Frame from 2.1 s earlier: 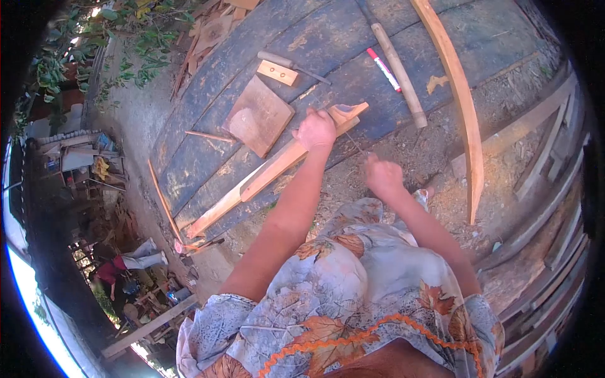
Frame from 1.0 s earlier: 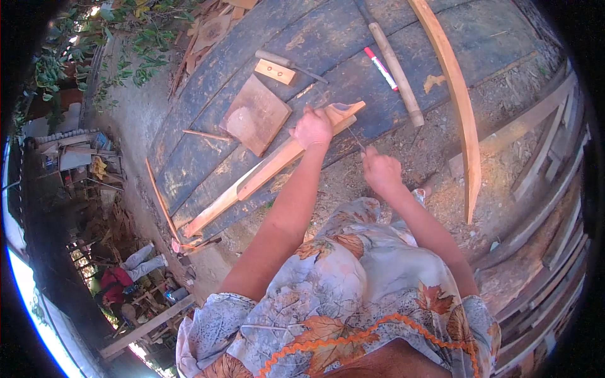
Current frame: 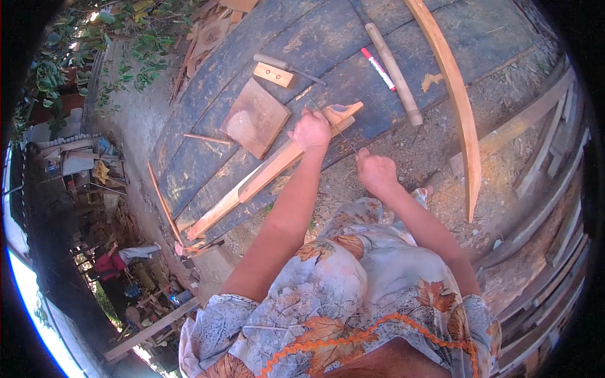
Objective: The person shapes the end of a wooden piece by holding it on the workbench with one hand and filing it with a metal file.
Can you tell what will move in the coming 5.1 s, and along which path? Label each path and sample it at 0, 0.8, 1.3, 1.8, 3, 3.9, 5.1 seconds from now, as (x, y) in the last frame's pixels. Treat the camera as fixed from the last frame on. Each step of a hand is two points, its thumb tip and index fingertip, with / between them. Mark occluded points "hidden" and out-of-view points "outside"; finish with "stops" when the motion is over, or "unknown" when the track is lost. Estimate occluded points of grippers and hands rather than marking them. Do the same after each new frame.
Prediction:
thin metal file with handle: (344, 137) (338, 125) (339, 136) (342, 131) (332, 120) (335, 125) (350, 144)
right hand: (364, 162)/(366, 162) (358, 152)/(358, 150) (361, 171)/(361, 167) (354, 148)/(359, 150) (350, 145)/(350, 141) (355, 150)/(356, 148) (370, 173)/(370, 168)

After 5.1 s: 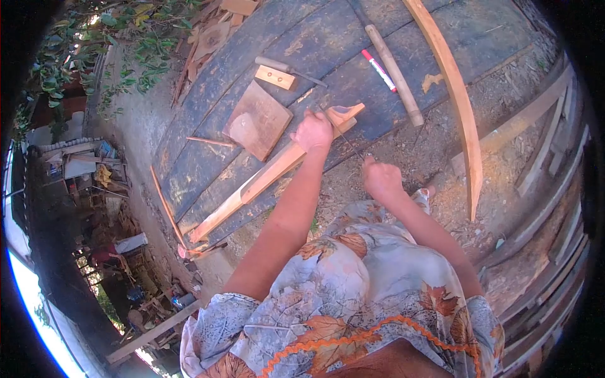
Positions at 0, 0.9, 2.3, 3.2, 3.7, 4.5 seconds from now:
thin metal file with handle: (352, 146) (340, 129) (341, 132) (348, 141) (349, 139) (344, 134)
right hand: (373, 173)/(372, 168) (361, 153)/(360, 151) (363, 159)/(364, 156) (368, 164)/(368, 162) (369, 165)/(368, 162) (361, 155)/(360, 154)

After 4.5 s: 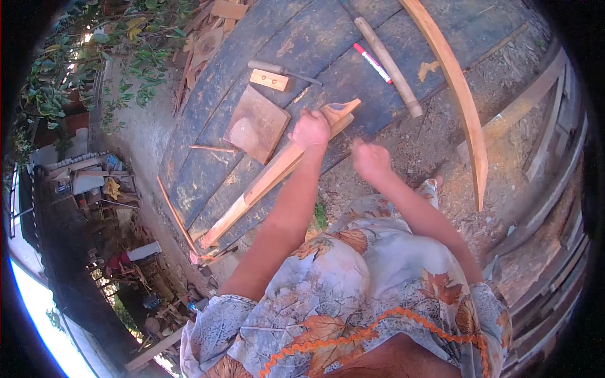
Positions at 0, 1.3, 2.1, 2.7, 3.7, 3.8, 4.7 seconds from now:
thin metal file with handle: (341, 131) (333, 120) (357, 143) (342, 130) (346, 134) (336, 124) (334, 124)
right hand: (360, 152)/(360, 151) (354, 144)/(355, 142) (372, 165)/(374, 162) (360, 151)/(362, 150) (361, 152)/(364, 154) (350, 141)/(355, 143) (347, 141)/(354, 142)

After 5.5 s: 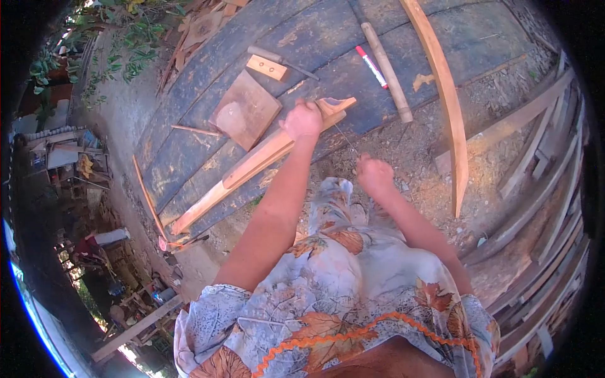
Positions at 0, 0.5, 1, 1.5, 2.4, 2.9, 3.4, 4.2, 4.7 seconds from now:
thin metal file with handle: (346, 140) (350, 145) (346, 144) (346, 142) (335, 126) (334, 124) (330, 119) (336, 126) (334, 124)
right hand: (358, 161)/(363, 162) (362, 167)/(363, 165) (358, 161)/(361, 162) (358, 163)/(361, 164) (344, 146)/(350, 148) (346, 147)/(352, 149) (342, 140)/(348, 143) (345, 146)/(352, 150) (346, 146)/(351, 148)

